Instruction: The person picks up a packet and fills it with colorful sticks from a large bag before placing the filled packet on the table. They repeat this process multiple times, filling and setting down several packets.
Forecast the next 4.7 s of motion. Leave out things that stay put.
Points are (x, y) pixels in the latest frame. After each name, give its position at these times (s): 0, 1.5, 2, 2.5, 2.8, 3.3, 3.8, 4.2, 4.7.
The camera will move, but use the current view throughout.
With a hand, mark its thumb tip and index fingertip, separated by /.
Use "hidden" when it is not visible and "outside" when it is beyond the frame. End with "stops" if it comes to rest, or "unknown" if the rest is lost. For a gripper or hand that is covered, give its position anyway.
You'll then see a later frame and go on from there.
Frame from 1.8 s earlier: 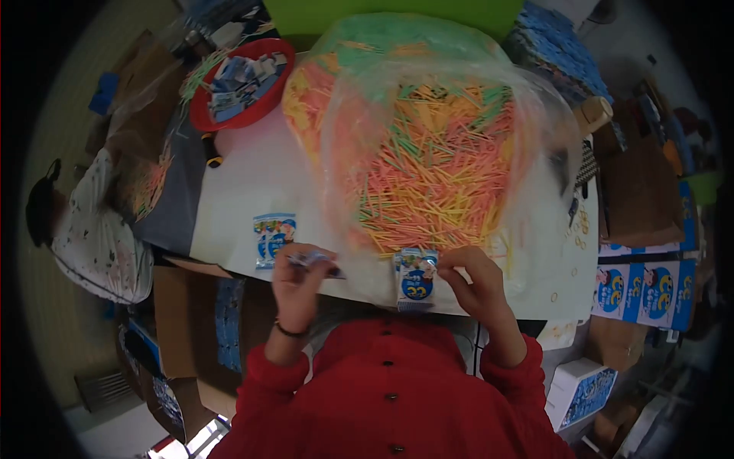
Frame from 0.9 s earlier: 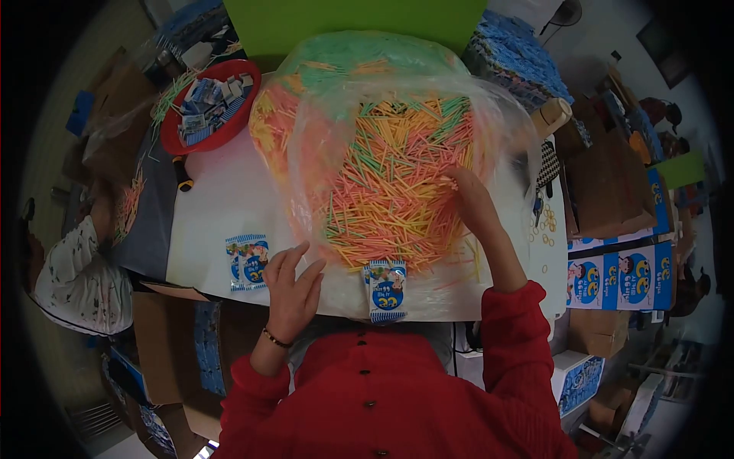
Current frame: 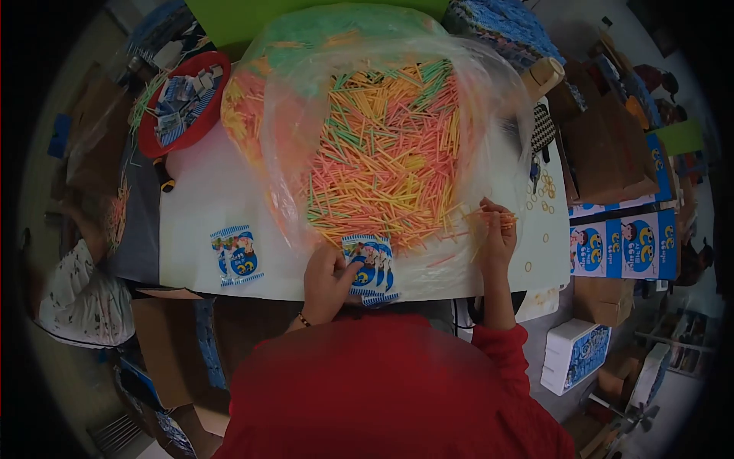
blue printed packet: (362, 264) (361, 252) (364, 260) (242, 254) (250, 251) stops
bunch of colorful sticks: (495, 218) (387, 244) (360, 258) hidden hidden hidden hidden hidden hidden
bunch of colorful sticks: hidden hidden hidden hidden hidden hidden (399, 132) (438, 147) (470, 214)
left hand: (359, 265)/(339, 269) (362, 268)/(369, 254) (358, 268)/(366, 243) (252, 254)/(235, 245) (242, 243)/(213, 227) (273, 273)/(266, 254) (353, 266)/(364, 247) (370, 270)/(344, 259) (364, 260)/(345, 260)
right hand: (495, 212)/(489, 206) (395, 232)/(381, 238) (377, 282)/(370, 229) (492, 179)/(489, 171) (443, 133)/(443, 126) (351, 114)/(363, 105) (388, 129)/(388, 127) (446, 122)/(436, 124) (472, 213)/(471, 204)

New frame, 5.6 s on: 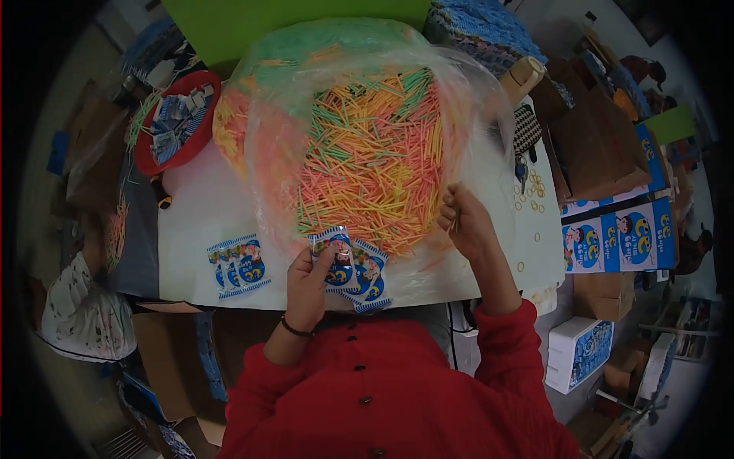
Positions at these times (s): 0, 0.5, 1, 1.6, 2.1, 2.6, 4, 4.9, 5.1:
blue printed packet: (333, 258) (321, 265) (346, 216) (344, 228) (343, 242) (344, 245) (357, 244) (342, 235) (347, 241)
bunch of colorful sticks: (452, 209) (414, 185) (405, 178) (409, 185) (382, 210) (370, 214) (401, 199) (403, 193) (409, 195)
left hand: (329, 250)/(337, 246) (317, 255)/(323, 248) (341, 208)/(349, 204) (329, 217)/(341, 213) (341, 242)/(342, 232) (347, 252)/(347, 238) (353, 256)/(359, 248) (342, 246)/(348, 241) (344, 250)/(348, 243)
right hand: (468, 180)/(460, 188) (402, 190)/(412, 189) (411, 157)/(391, 159) (418, 172)/(411, 166) (388, 199)/(373, 199) (369, 209)/(359, 214) (396, 195)/(391, 203) (393, 203)/(392, 198) (408, 187)/(403, 184)

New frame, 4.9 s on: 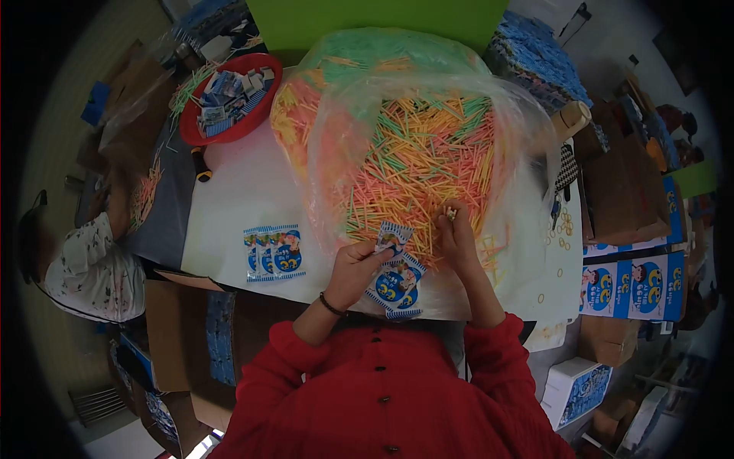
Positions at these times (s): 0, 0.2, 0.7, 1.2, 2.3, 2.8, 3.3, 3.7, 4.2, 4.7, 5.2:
blue printed packet: (390, 242) (393, 249) (395, 254) (394, 249) (396, 245) (375, 244) (394, 266) (395, 262) (284, 252) stops
blue printed packet: (393, 282) (393, 282) (393, 282) (393, 282) (393, 282) (393, 282) (393, 282) (393, 282) (393, 282) (386, 274) (383, 261)
bunch of colorful sticks: (451, 212) (463, 216) (433, 234) (431, 237) hidden hidden hidden hidden hidden hidden hidden
left hand: (390, 253)/(396, 249) (390, 257)/(394, 251) (396, 262)/(402, 252) (397, 254)/(405, 237) (390, 248)/(401, 230) (387, 246)/(381, 226) (406, 273)/(411, 247) (394, 288)/(400, 261) (282, 240)/(267, 218) (399, 279)/(379, 264) (393, 260)/(385, 252)
right hand: (440, 220)/(440, 215) (463, 208)/(459, 205) (422, 238)/(417, 241) (431, 236)/(414, 238) (409, 257)/(408, 212) (500, 247)/(501, 238) (485, 258)/(479, 247) (414, 292)/(389, 277) (453, 250)/(452, 246) (392, 240)/(391, 230) (437, 223)/(444, 214)

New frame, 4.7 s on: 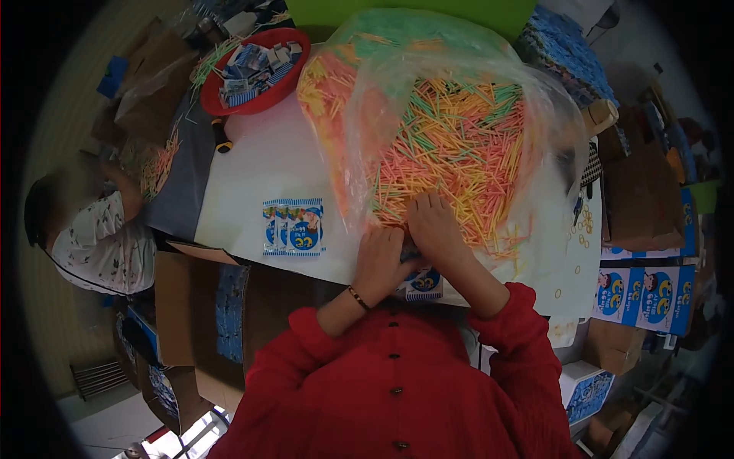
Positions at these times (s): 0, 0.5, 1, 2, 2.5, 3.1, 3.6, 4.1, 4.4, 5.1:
blue printed packet: (409, 254) (409, 240) (410, 240) (413, 237) (420, 242) (408, 243) (402, 227) (404, 223) (411, 225) (423, 232)
bunch of colorful sticks: hidden (473, 198) (499, 208) (542, 226) (540, 222) (537, 218) (530, 233) (554, 231) (544, 232) (541, 230)
left hand: (423, 260)/(403, 243) (418, 240)/(410, 231) (418, 239)/(411, 231) (420, 235)/(419, 227) (425, 238)/(423, 230) (415, 238)/(414, 230) (400, 218)/(404, 212) (399, 213)/(406, 207) (396, 213)/(407, 207) (415, 222)/(429, 223)
right hand: (418, 220)/(417, 209) (465, 205)/(472, 198) (471, 205)/(482, 195) (539, 213)/(534, 211) (448, 237)/(469, 234) (525, 222)/(524, 215) (523, 234)/(530, 215) (548, 226)/(554, 214) (539, 229)/(540, 219) (538, 224)/(533, 213)

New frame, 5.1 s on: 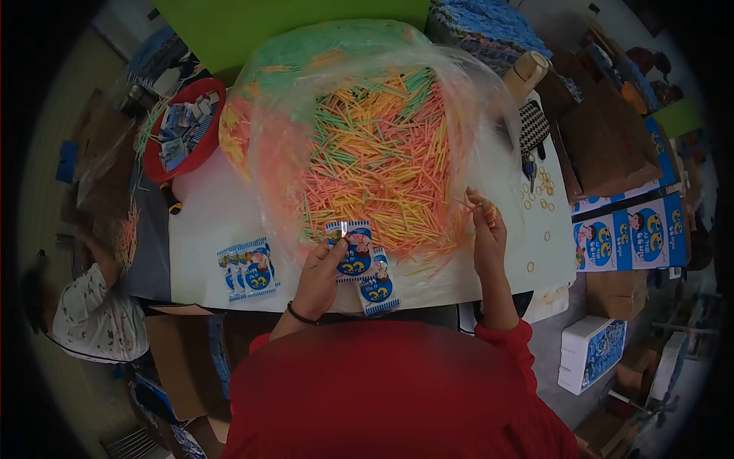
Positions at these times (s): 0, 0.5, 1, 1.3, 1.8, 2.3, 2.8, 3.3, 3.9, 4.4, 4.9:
blue printed packet: (350, 250) (352, 253) (369, 263) (393, 269) (246, 235) (133, 119) hidden hidden hidden hidden hidden
blue printed packet: (376, 286) (376, 286) (376, 286) (376, 286) (376, 286) (376, 286) (346, 251) (354, 255) (255, 276) (257, 267) (257, 267)
bunch of colorful sticks: (485, 211) (504, 216) (442, 241) (436, 241) (428, 242) (443, 229) (384, 232) (346, 252) hidden hidden hidden
left hand: (342, 241)/(357, 238) (347, 246)/(356, 241) (364, 254)/(375, 242) (391, 260)/(401, 255) (232, 225)/(242, 220) (119, 129)/(123, 118) (331, 258)/(337, 244) (340, 266)/(348, 250) (258, 272)/(248, 260) (369, 286)/(345, 286) (364, 281)/(340, 280)
right hand: (480, 206)/(472, 195) (502, 207)/(493, 206) (437, 234)/(431, 240) (387, 279)/(380, 279) (442, 220)/(428, 221) (458, 212)/(448, 205) (396, 221)/(379, 222) (339, 268)/(334, 251) (441, 228)/(440, 220) (379, 232)/(380, 222) (440, 216)/(434, 204)

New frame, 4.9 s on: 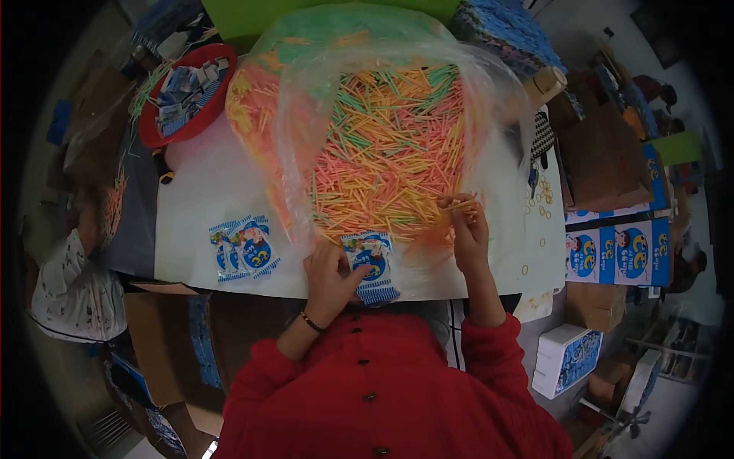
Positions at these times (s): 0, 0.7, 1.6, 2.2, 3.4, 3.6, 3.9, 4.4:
blue printed packet: (368, 259) (361, 243) (361, 255) (365, 250) (373, 257) (361, 256) (326, 278) (252, 243)
bunch of colorful sticks: (462, 207) (505, 227) (422, 238) (499, 229) (385, 253) hidden hidden hidden
left hand: (368, 270)/(344, 267) (349, 248)/(355, 237) (358, 251)/(369, 242) (356, 253)/(370, 250) (365, 262)/(380, 250) (352, 265)/(367, 254) (319, 284)/(328, 271) (257, 235)/(232, 231)
right hand: (453, 211)/(449, 198) (511, 214)/(506, 207) (415, 240)/(404, 240) (490, 225)/(485, 218) (438, 214)/(414, 205) (399, 235)/(398, 216) (415, 226)/(408, 239) (446, 236)/(451, 226)

